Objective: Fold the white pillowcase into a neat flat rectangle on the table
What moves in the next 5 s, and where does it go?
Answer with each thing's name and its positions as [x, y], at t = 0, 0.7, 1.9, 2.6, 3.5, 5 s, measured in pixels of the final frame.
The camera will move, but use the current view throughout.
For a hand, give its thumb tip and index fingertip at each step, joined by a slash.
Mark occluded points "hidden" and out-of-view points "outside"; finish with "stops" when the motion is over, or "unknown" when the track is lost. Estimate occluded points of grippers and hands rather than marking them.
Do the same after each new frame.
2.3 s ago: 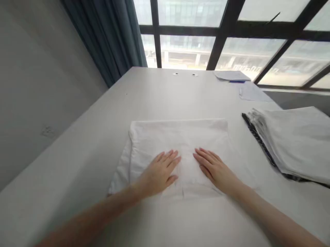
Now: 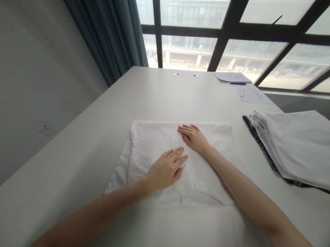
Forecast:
left hand: [181, 168]/[188, 159] [181, 183]/[187, 169] [180, 169]/[189, 159] [180, 170]/[187, 156] [185, 157]/[187, 144] [135, 124]/[135, 117]
right hand: [183, 135]/[177, 131] [180, 134]/[177, 125] [181, 135]/[179, 124] [210, 131]/[210, 122] [195, 139]/[190, 130] [232, 128]/[231, 123]

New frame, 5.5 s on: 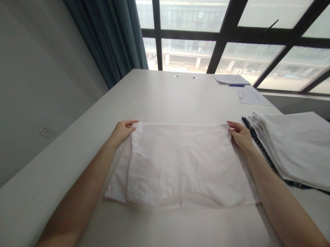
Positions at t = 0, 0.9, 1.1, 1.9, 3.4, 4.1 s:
left hand: [136, 128]/[138, 121] [132, 133]/[136, 123] [131, 132]/[136, 122] [157, 137]/[155, 126] unknown
right hand: [228, 130]/[227, 122] [227, 129]/[226, 124] [228, 129]/[226, 124] [216, 133]/[214, 125] [217, 147]/[217, 135] [203, 154]/[197, 143]

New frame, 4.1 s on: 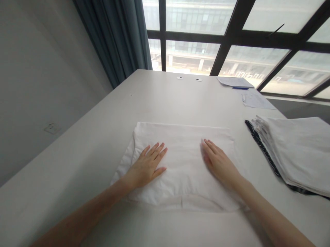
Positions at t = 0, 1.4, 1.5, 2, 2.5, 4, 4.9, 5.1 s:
left hand: [165, 167]/[167, 150] [181, 176]/[187, 161] [187, 181]/[194, 165] [174, 189]/[190, 181] [166, 183]/[171, 163] [169, 192]/[178, 170] [156, 176]/[164, 163] [159, 179]/[167, 164]
right hand: [205, 156]/[200, 144] [215, 176]/[213, 157] unknown

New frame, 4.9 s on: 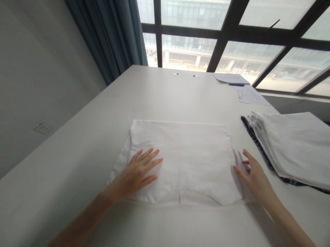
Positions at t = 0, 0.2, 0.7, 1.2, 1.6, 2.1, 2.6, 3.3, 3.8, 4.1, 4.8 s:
white pillowcase: [180, 161] [180, 161] [195, 166] [208, 170] [189, 174] [195, 164] [201, 174] [197, 164] [197, 165] [196, 165] [199, 167]
left hand: [154, 173]/[162, 161] [157, 177]/[165, 161] [159, 181]/[169, 165] [168, 183]/[173, 158] [159, 166]/[163, 150] [159, 172]/[167, 162] [152, 152]/[153, 141] [167, 144]/[167, 133] [166, 145]/[169, 137] [167, 145]/[169, 137] [162, 149]/[167, 145]
right hand: [235, 164]/[242, 150] [234, 158]/[239, 148] [246, 151]/[242, 150] unknown

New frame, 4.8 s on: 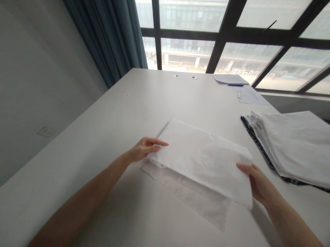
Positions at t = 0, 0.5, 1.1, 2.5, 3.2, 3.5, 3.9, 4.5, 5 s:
white pillowcase: [199, 167] [196, 169] [198, 170] [195, 151] stops
left hand: [162, 150]/[167, 146] [157, 161]/[163, 158] [154, 174]/[163, 165] [155, 164]/[161, 161] [153, 165]/[159, 163] [150, 162]/[158, 160] [153, 164]/[161, 160] [157, 171]/[163, 171] [169, 174]/[167, 171]
right hand: [234, 164]/[227, 161] [225, 166]/[223, 167] [233, 161]/[239, 155] [178, 169]/[175, 165] [175, 172]/[174, 172] [175, 173]/[170, 170] [175, 174]/[170, 170] [187, 172]/[186, 174] [227, 174]/[225, 173]

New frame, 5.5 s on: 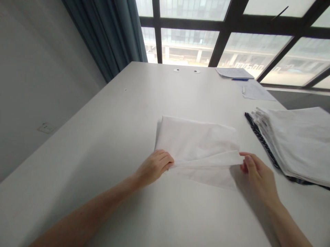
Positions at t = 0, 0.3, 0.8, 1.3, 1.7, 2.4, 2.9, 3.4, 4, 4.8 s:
white pillowcase: [198, 149] [199, 149] [199, 151] [198, 151] [198, 152] [198, 152] [198, 152] [197, 152] [199, 164] [201, 163]
left hand: [173, 163]/[172, 166] [174, 169]/[178, 168] [172, 169]/[174, 171] [172, 167]/[175, 167] [170, 168]/[181, 172] [172, 173]/[182, 174] [173, 174]/[181, 177] [174, 173]/[180, 175] [163, 161]/[174, 167] [163, 132]/[166, 133]
right hand: [244, 156]/[238, 156] [242, 156]/[237, 165] [233, 165]/[235, 160] [231, 165]/[231, 162] [233, 163]/[234, 158] [231, 166]/[235, 161] [207, 182]/[207, 184] [212, 183]/[210, 188] [205, 174]/[202, 179] [172, 186]/[160, 171]

